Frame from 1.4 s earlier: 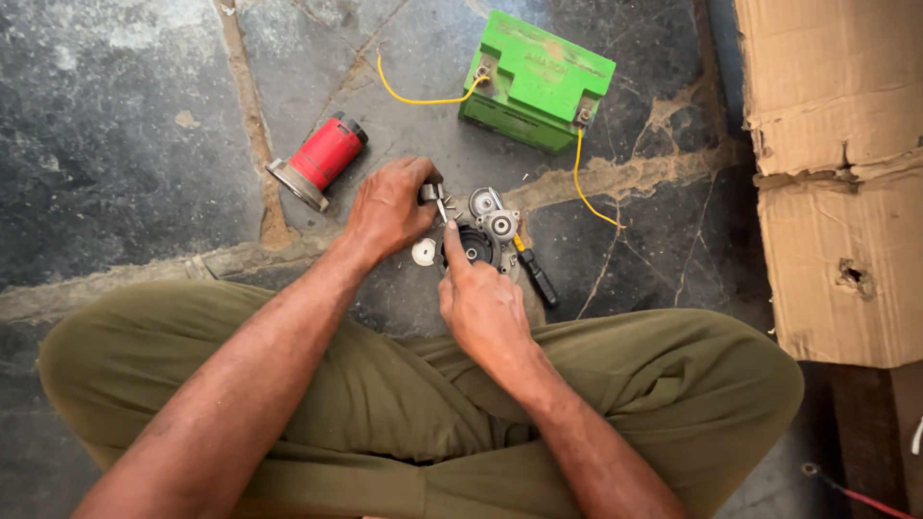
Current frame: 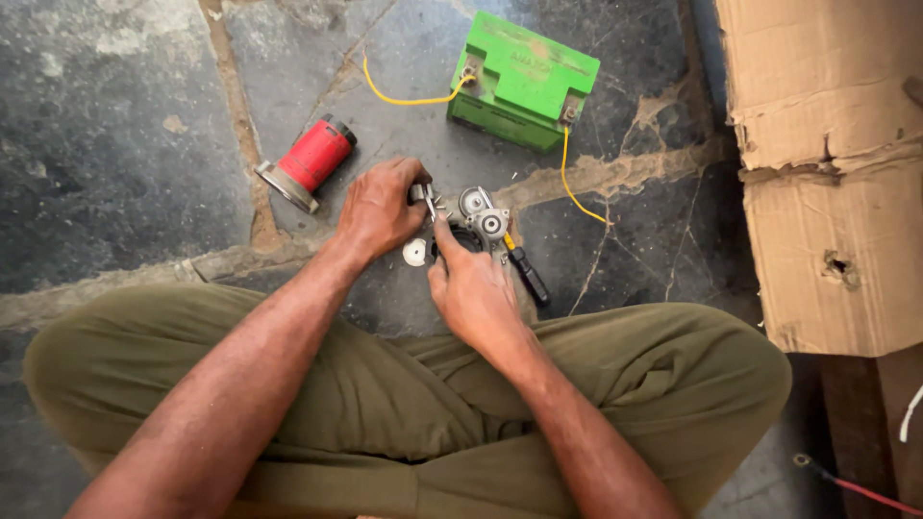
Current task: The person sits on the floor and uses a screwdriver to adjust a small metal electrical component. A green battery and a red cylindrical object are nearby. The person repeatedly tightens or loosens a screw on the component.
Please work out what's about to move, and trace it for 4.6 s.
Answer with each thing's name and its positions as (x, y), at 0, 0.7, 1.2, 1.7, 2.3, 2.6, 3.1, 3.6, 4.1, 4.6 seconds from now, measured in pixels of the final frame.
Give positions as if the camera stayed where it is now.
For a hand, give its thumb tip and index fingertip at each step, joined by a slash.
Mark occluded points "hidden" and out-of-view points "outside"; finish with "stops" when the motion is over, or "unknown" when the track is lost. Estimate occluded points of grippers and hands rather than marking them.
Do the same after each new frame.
screwdriver with green and yellow handle: (434, 213) (434, 201) (432, 208) (432, 207) (429, 204) (429, 206) (431, 209) (431, 197) (431, 203) (502, 181)
small metal electrical component: (420, 192) (421, 185) (419, 186) (420, 188) (418, 187) (417, 188) (419, 189) (418, 181) (418, 184) (410, 168)
left hand: (419, 198)/(422, 178) (419, 196)/(421, 178) (417, 195)/(421, 176) (418, 196)/(422, 175) (420, 196)/(421, 175) (417, 195)/(420, 175) (415, 193)/(420, 175) (416, 193)/(420, 173) (417, 192)/(420, 170) (411, 183)/(407, 133)
right hand: (434, 264)/(439, 213) (432, 258)/(436, 208) (434, 263)/(437, 214) (432, 266)/(439, 209) (429, 263)/(438, 206) (430, 263)/(439, 205) (430, 264)/(438, 207) (433, 260)/(438, 208) (432, 257)/(438, 203) (484, 219)/(515, 162)

